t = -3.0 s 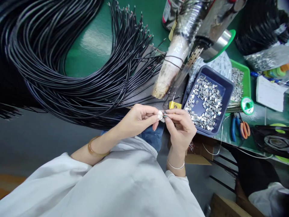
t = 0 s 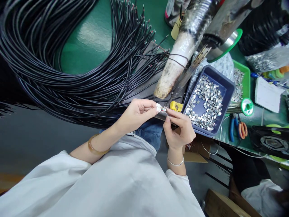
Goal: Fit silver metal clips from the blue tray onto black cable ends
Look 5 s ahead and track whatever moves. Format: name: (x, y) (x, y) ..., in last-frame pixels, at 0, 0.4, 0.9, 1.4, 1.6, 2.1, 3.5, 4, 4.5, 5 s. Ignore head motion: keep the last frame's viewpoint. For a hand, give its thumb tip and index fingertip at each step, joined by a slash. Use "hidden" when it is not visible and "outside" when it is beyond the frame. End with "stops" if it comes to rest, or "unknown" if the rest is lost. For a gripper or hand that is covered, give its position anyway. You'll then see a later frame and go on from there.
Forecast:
black cable: (147, 109) (148, 109) (148, 109) (149, 110) (149, 110) (148, 112) (149, 117) (144, 116) (147, 119) (149, 111)
silver metal clip: (165, 110) (164, 106) (165, 107) (167, 108) (168, 108) (166, 109) (166, 115) (165, 116) (166, 116) (166, 110)
left hand: (166, 112)/(161, 116) (162, 108)/(158, 114) (162, 107)/(159, 113) (162, 109)/(160, 115) (162, 108)/(162, 114) (161, 112)/(160, 112) (158, 119)/(162, 119) (161, 121)/(161, 125) (159, 120)/(162, 122) (164, 111)/(163, 114)
right hand: (165, 117)/(166, 118) (167, 113)/(167, 114) (167, 114)/(168, 115) (167, 112)/(168, 113) (167, 112)/(167, 112) (167, 115)/(167, 116) (170, 114)/(172, 116) (164, 122)/(165, 119) (174, 121)/(176, 119) (166, 115)/(167, 116)

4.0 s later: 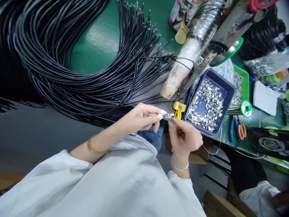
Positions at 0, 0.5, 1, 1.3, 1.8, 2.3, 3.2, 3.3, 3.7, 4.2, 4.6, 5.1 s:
black cable: (151, 115) (153, 118) (155, 110) (156, 109) (157, 112) (154, 118) hidden hidden hidden hidden hidden hidden
black cable: hidden hidden hidden hidden hidden hidden hidden hidden hidden (108, 87) (101, 66) (154, 118)
silver metal clip: (171, 115) (171, 115) (171, 109) (173, 107) (172, 111) (171, 117) hidden hidden hidden hidden hidden hidden
thin solder wire: (214, 154) (213, 154) (217, 152) (218, 150) (219, 149) (217, 153) (219, 140) (219, 140) (215, 159) (221, 148) (218, 155) (220, 149)
left hand: (168, 120)/(167, 124) (165, 119)/(167, 121) (169, 111)/(168, 114) (171, 109)/(169, 111) (169, 113)/(167, 115) (167, 118)/(167, 121) (159, 125)/(160, 123) (150, 112)/(151, 103) (135, 95)/(128, 86) (114, 96)/(110, 81) (111, 74)/(113, 72) (170, 128)/(168, 125)
right hand: (169, 121)/(171, 118) (180, 120)/(181, 118) (171, 114)/(172, 115) (172, 111)/(173, 112) (172, 115)/(174, 117) (174, 117)/(176, 119) (224, 138)/(222, 137) (233, 144)/(245, 145) (187, 123)/(190, 123) (208, 113)/(209, 115) (200, 104)/(201, 107) (201, 102)/(201, 104)

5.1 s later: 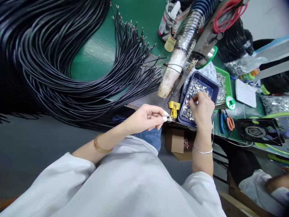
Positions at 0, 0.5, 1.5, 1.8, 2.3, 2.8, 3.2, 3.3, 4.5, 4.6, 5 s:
black cable: (154, 115) (152, 112) (154, 114) (152, 110) (152, 107) (152, 105) (154, 105) (154, 105) (154, 106) stops
silver metal clip: hidden (184, 112) (167, 111) (169, 111) (167, 106) stops
thin solder wire: (213, 139) (210, 142) (208, 140) (207, 139) (207, 138) (207, 137) stops
left hand: (168, 122)/(166, 120) (165, 114)/(162, 120) (167, 114)/(164, 119) (168, 113)/(164, 113) (166, 108)/(164, 111) (165, 107)/(163, 110) (165, 106)/(165, 109) (165, 106)/(165, 109) (165, 107)/(164, 110) (165, 107)/(166, 109) (164, 109)/(164, 112)
right hand: (192, 100)/(193, 101) (188, 112)/(190, 115) (169, 114)/(169, 115) (173, 117)/(174, 114) (167, 113)/(168, 114) (168, 113)/(170, 114) (169, 112)/(171, 112) (169, 112)/(171, 112) (168, 111)/(169, 112) (168, 110)/(169, 110) (168, 113)/(169, 114)

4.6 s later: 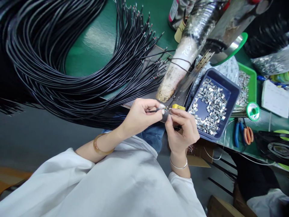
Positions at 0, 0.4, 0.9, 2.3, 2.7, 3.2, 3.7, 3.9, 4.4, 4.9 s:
black cable: (152, 111) (152, 112) (150, 113) (147, 116) (152, 112) (152, 111) (149, 130) hidden hidden hidden
black cable: hidden hidden hidden hidden hidden hidden hidden hidden (111, 91) (150, 120)
silver metal clip: (168, 110) (168, 111) (168, 112) (166, 116) (168, 112) (168, 112) (164, 134) hidden hidden hidden
thin solder wire: (215, 160) (216, 158) (214, 161) (212, 164) (214, 160) (216, 157) (222, 139) (206, 112) (217, 160) (214, 169)
left hand: (165, 113)/(165, 115) (163, 115)/(163, 118) (163, 116)/(164, 118) (162, 119)/(159, 122) (164, 115)/(164, 117) (165, 114)/(165, 117) (157, 133)/(160, 135) (139, 102)/(142, 100) (110, 94)/(114, 96) (166, 127)/(164, 129)
right hand: (169, 116)/(169, 117) (168, 119)/(169, 122) (170, 118)/(169, 118) (168, 120)/(168, 120) (166, 116)/(167, 116) (166, 117)/(168, 119) (214, 134)/(223, 127) (208, 117)/(211, 120) (209, 111)/(210, 113) (192, 122)/(196, 129)

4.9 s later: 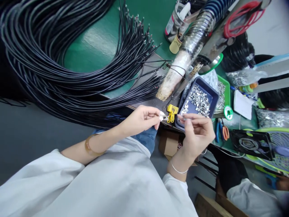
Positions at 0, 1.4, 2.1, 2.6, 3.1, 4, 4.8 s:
black cable: (151, 116) (151, 115) (151, 114) (151, 112) (151, 108) (152, 111) (152, 108)
silver metal clip: (180, 117) (166, 113) (167, 114) (165, 114) (165, 110) (169, 112) (167, 109)
thin solder wire: (204, 153) (205, 150) (203, 148) (202, 146) stops
left hand: (165, 122)/(163, 124) (167, 121)/(161, 118) (165, 119)/(164, 118) (163, 117)/(163, 115) (163, 112)/(164, 114) (164, 115)/(162, 116) (165, 111)/(165, 110)
right hand: (186, 117)/(189, 124) (168, 117)/(167, 116) (171, 118)/(172, 117) (167, 119)/(169, 119) (165, 116)/(167, 117) (169, 118)/(172, 119) (166, 115)/(168, 115)

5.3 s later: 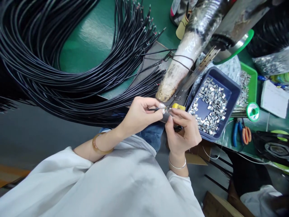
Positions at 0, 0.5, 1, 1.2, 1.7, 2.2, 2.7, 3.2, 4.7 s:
black cable: (152, 109) (152, 111) (151, 111) (152, 113) (151, 116) (151, 114) (153, 111) (153, 111) (150, 112)
silver metal clip: (169, 110) (168, 111) (167, 111) (169, 113) (167, 116) (169, 112) stops
left hand: (169, 114)/(166, 112) (166, 115)/(164, 115) (165, 115)/(163, 115) (164, 117)/(161, 118) (163, 118)/(162, 122) (163, 117)/(164, 117) (166, 114)/(165, 114) (165, 115)/(165, 115) (166, 116)/(166, 116)
right hand: (169, 117)/(169, 119) (169, 116)/(168, 116) (168, 116)/(168, 117) (172, 117)/(172, 117) (167, 118)/(166, 120) (188, 123)/(199, 120) (170, 118)/(172, 119) (170, 117)/(171, 119) (169, 118)/(170, 120)

